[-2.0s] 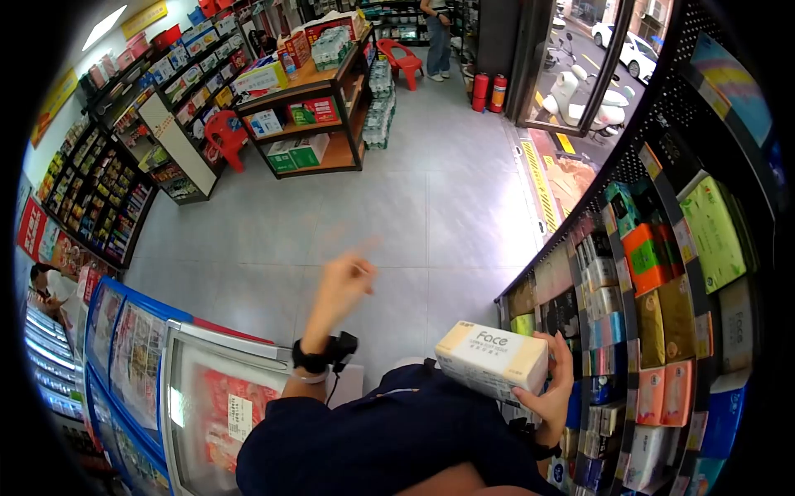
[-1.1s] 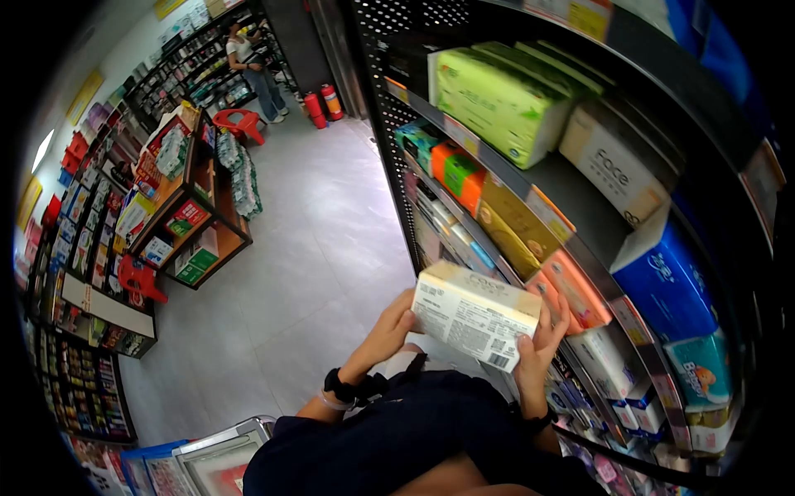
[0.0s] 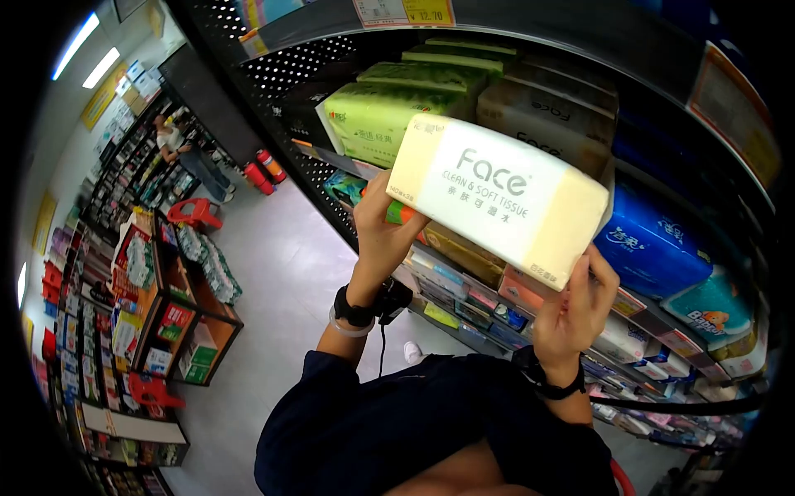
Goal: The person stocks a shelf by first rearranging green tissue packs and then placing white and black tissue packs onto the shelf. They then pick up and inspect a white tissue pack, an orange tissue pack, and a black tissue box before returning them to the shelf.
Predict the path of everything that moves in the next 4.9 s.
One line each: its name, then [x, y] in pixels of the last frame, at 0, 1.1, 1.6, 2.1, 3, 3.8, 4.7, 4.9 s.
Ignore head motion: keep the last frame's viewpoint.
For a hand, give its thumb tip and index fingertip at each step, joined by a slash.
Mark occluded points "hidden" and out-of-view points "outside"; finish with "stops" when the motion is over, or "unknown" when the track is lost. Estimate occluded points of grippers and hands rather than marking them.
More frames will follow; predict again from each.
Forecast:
white and cream Face tissue pack: [497, 198] [525, 172] [522, 175] [509, 204] [512, 191] [524, 180] [529, 169] [531, 172]
left hand: [429, 205]/[420, 177] [480, 192]/[478, 140] [480, 213]/[467, 166] [445, 227]/[412, 172] [437, 224]/[403, 184] [471, 196]/[444, 153] [496, 198]/[491, 150] [494, 201]/[489, 151]
right hand: [563, 270]/[569, 246] [550, 244]/[557, 200] [543, 283]/[544, 242] [530, 320]/[574, 271] [548, 304]/[581, 280] [592, 277]/[613, 243] [605, 222]/[617, 186] [604, 222]/[616, 186]

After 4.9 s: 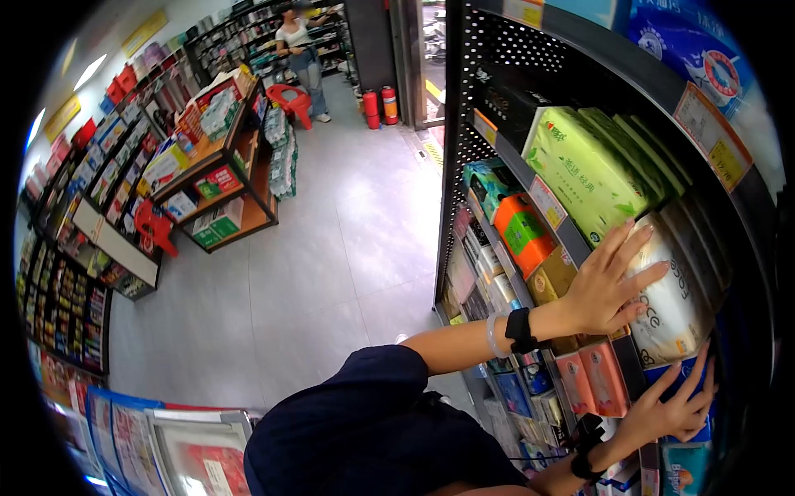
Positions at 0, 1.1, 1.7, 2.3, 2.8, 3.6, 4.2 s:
left hand: [644, 305]/[662, 266] [609, 296]/[631, 262] [600, 295]/[620, 277] [340, 367]/[373, 356] [173, 353]/[129, 428] [223, 252]/[195, 217] [204, 266]/[186, 264]

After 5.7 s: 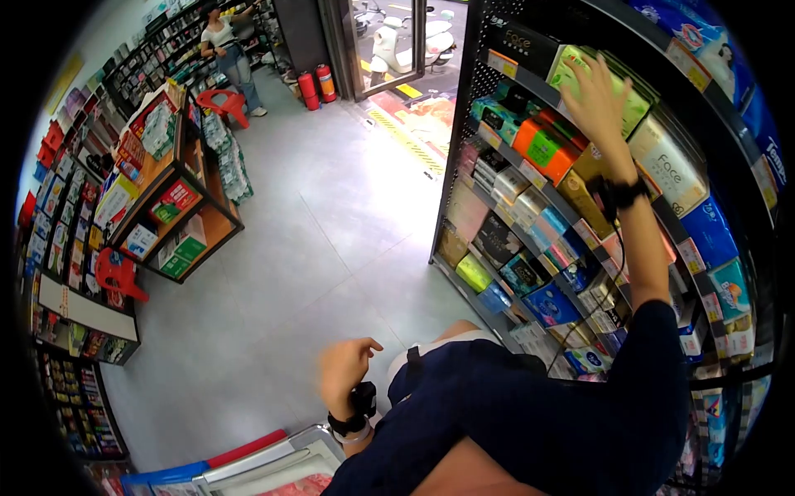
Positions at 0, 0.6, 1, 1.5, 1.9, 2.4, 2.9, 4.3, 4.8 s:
black Face tissue pack: [524, 46] [522, 43] [523, 42] [525, 35] [533, 26] [521, 24] [464, 271] [437, 322] [500, 298]
left hand: [359, 352]/[377, 347] [359, 392]/[368, 386] [354, 374]/[361, 369] [361, 376]/[368, 372] [363, 372]/[361, 369] [376, 362]/[369, 351] [398, 342]/[371, 296] [396, 318]/[407, 315] [456, 290]/[479, 284]
right hand: [571, 86]/[575, 61] [532, 53]/[542, 23] [532, 48]/[547, 26] [531, 33]/[547, 15] [535, 17]/[562, 10] [522, 11]/[548, 3] [493, 244]/[485, 208] [489, 269]/[472, 276] [548, 272]/[523, 273]

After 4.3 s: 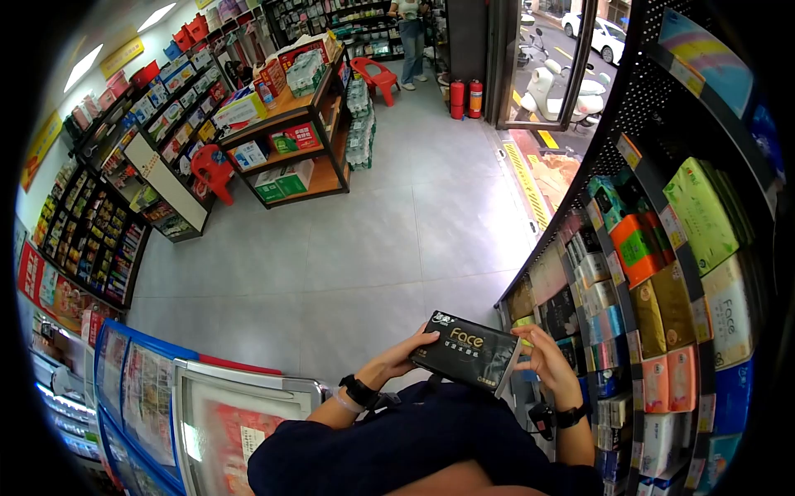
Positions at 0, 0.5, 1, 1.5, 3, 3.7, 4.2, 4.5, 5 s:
black Face tissue pack: [466, 353] [531, 363] [547, 366] [555, 369] [534, 381] [532, 384] [549, 404] [540, 412] [545, 397]
left hand: [436, 331]/[446, 334] [495, 334]/[517, 339] [504, 358]/[530, 359] [508, 356]/[530, 356] [494, 386]/[509, 378] [504, 394]/[502, 376] [511, 405]/[515, 366] [500, 416]/[514, 379] [501, 396]/[519, 395]
right hand: [533, 331]/[516, 330] [581, 362]/[560, 352] [603, 390]/[591, 371] [605, 386]/[587, 362] [569, 400]/[565, 366] [571, 380]/[549, 374] [629, 378]/[614, 350] [597, 397]/[575, 371] [575, 433]/[558, 406]

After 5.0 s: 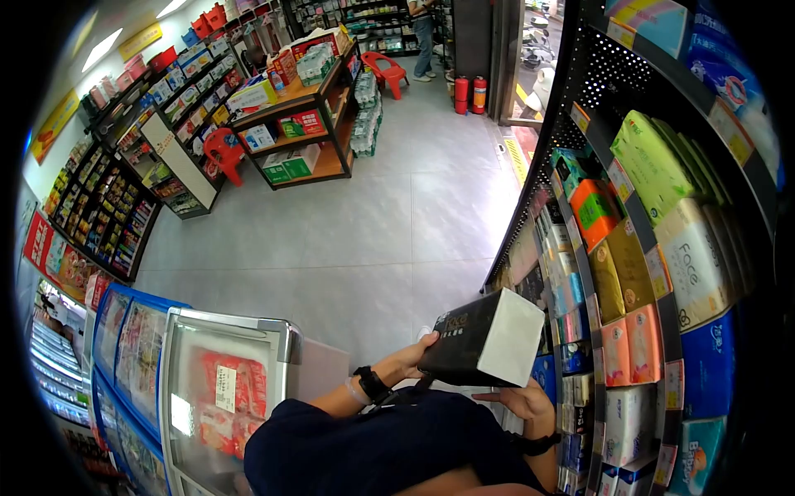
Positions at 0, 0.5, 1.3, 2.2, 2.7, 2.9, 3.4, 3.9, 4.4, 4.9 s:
black Face tissue pack: [482, 340] [500, 352] [468, 326] [460, 335] [346, 267] [451, 290] [436, 265] [415, 265] [403, 274] [409, 289]
left hand: [436, 331]/[461, 341] [451, 330]/[476, 341] [416, 313]/[445, 310] [411, 310]/[439, 292] [357, 262]/[403, 248] [414, 300]/[437, 295] [398, 262]/[414, 253] [377, 252]/[393, 233] [361, 268]/[376, 243] [373, 282]/[387, 256]
right hand: [510, 382]/[496, 353] [505, 391]/[500, 365] [535, 358]/[516, 332] [547, 363]/[523, 321] [548, 341]/[520, 309] [526, 329]/[510, 290] [484, 285]/[487, 258] [454, 273]/[461, 261] [434, 273]/[440, 265] [444, 295]/[452, 281]

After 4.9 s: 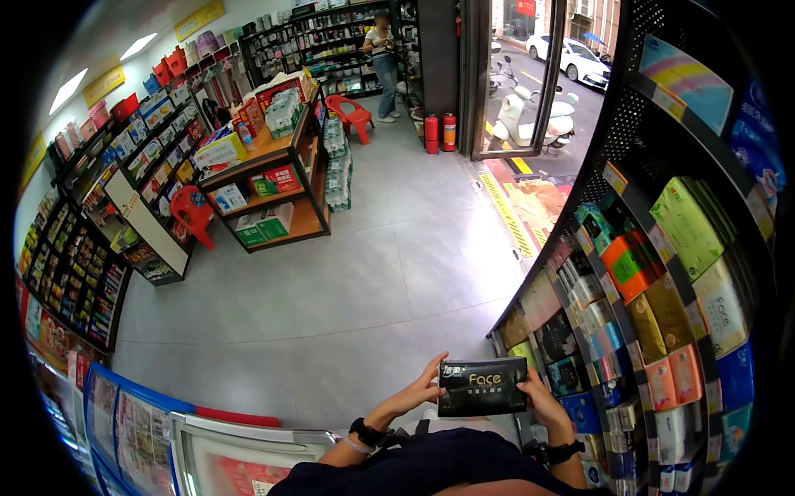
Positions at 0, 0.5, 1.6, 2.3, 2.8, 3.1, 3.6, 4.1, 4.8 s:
black Face tissue pack: [482, 387] [551, 416] [551, 451] [546, 371] [521, 367] [533, 418] [548, 438] [570, 418] [619, 253]
left hand: [446, 391]/[447, 355] [526, 419]/[524, 382] [521, 459]/[520, 422] [522, 371]/[521, 335] [491, 367]/[490, 333] [501, 424]/[498, 389] [518, 449]/[516, 409] [554, 417]/[551, 373] [577, 263]/[589, 210]
right hand: [519, 385]/[517, 366] [579, 413]/[578, 395] [579, 448]/[576, 428] [573, 374]/[571, 355] [550, 366]/[550, 346] [561, 413]/[561, 391] [574, 430]/[575, 412] [597, 420]/[609, 385] [634, 296]/[658, 259]

